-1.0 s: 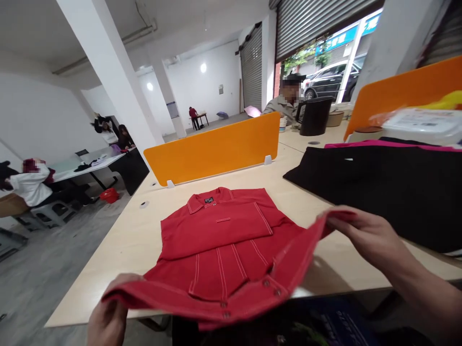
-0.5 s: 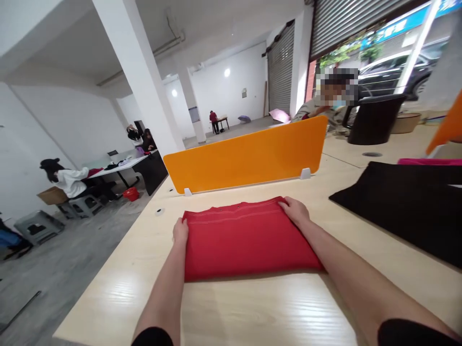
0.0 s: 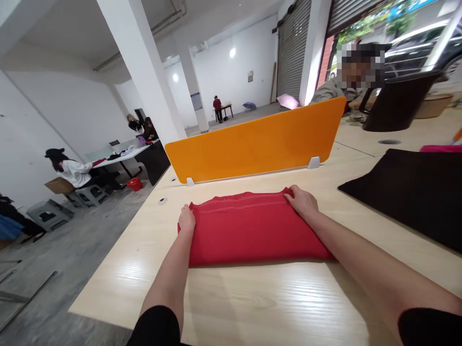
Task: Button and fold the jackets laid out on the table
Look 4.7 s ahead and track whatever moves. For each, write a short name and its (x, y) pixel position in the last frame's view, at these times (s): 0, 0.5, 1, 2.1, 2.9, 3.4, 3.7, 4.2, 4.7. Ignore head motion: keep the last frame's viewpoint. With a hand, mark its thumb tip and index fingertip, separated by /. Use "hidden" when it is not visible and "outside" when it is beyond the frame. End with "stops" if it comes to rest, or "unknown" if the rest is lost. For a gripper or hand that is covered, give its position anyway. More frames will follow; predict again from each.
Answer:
red jacket with white stitching: (249, 231) (247, 235) (247, 235) (248, 258) (247, 255) (253, 268) stops
left hand: (190, 210)/(189, 208) (233, 232)/(226, 219) (201, 232)/(196, 221) (217, 221)/(215, 213) (211, 214)/(211, 213) (239, 229)/(235, 217) (236, 229)/(230, 214) (236, 244)/(231, 226) (218, 262)/(215, 243)
right hand: (286, 193)/(289, 191) (253, 230)/(249, 218) (286, 223)/(281, 211) (263, 214)/(261, 208) (261, 205)/(262, 208) (260, 207)/(254, 203) (241, 232)/(237, 220) (237, 252)/(234, 233) (266, 291)/(252, 260)

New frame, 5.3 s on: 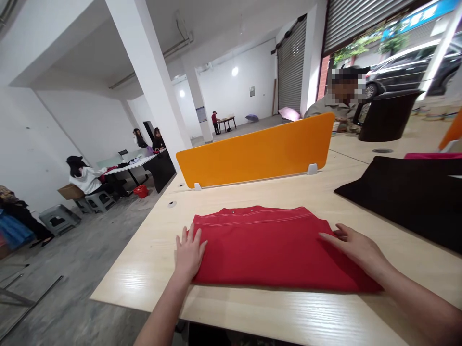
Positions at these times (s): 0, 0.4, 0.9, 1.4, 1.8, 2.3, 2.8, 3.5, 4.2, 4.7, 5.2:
red jacket with white stitching: (263, 250) (267, 250) (225, 243) (215, 257) (226, 277) (231, 273) (223, 269) (229, 272) (229, 272) (231, 266) (168, 327)
left hand: (205, 242)/(202, 230) (254, 249)/(248, 233) (245, 260)/(247, 248) (231, 288)/(239, 279) (218, 312)/(231, 306) (203, 248)/(205, 246) (194, 246)/(193, 246) (217, 268)/(210, 248) (220, 295)/(226, 277) (196, 275)/(182, 267) outside/(120, 333)

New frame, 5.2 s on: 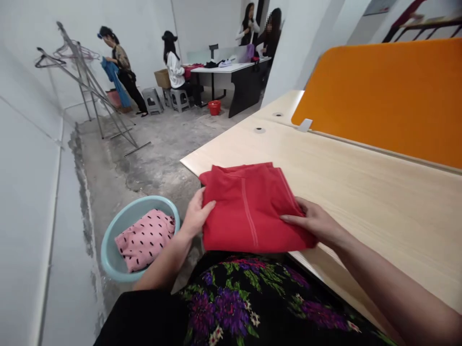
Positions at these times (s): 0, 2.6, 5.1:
right hand: (281, 216)/(278, 204) outside outside

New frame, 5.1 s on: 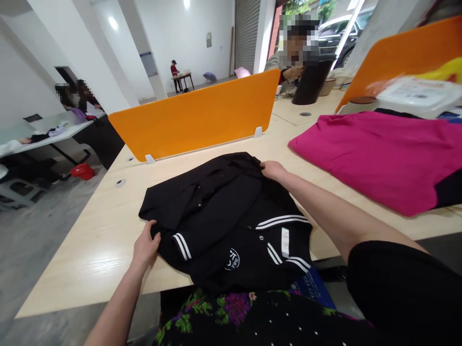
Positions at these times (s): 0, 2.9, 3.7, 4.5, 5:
black varsity jacket with white stripes: (220, 219) (179, 216) (216, 237) (224, 213) (218, 223)
right hand: (256, 164)/(256, 168) (201, 231)/(196, 233) (229, 175)/(220, 173) (298, 201)/(290, 195) (289, 161)/(283, 159)

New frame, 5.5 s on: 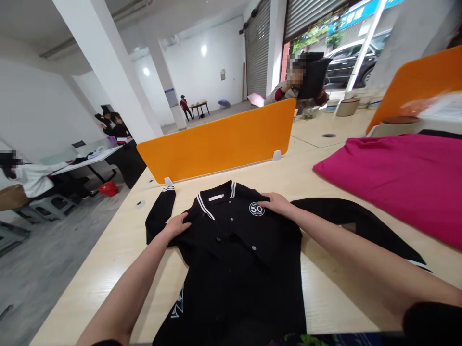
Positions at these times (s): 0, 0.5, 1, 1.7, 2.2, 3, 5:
black varsity jacket with white stripes: (238, 264) (221, 224) (226, 256) (226, 256) (228, 259) (236, 257) (230, 261)
right hand: (258, 203)/(255, 199) (257, 148)/(261, 137) (279, 232)/(283, 229) (273, 291)/(271, 275) (277, 293)/(272, 297) (317, 289)/(314, 283) (210, 199)/(210, 206)

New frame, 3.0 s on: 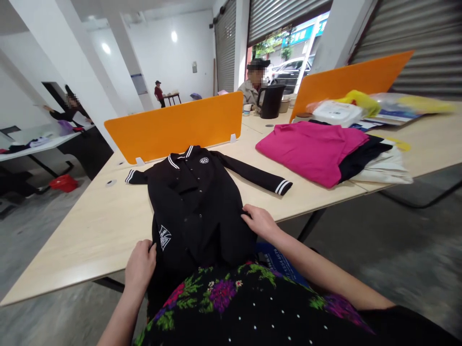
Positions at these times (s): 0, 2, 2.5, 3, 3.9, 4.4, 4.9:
left hand: (153, 245)/(151, 250) (146, 269)/(145, 270) unknown
right hand: (246, 213)/(245, 211) (179, 171)/(180, 176) (176, 161)/(176, 161) (171, 192)/(170, 185) (174, 191)/(173, 184) (196, 186)/(194, 179) (201, 185)/(200, 182)

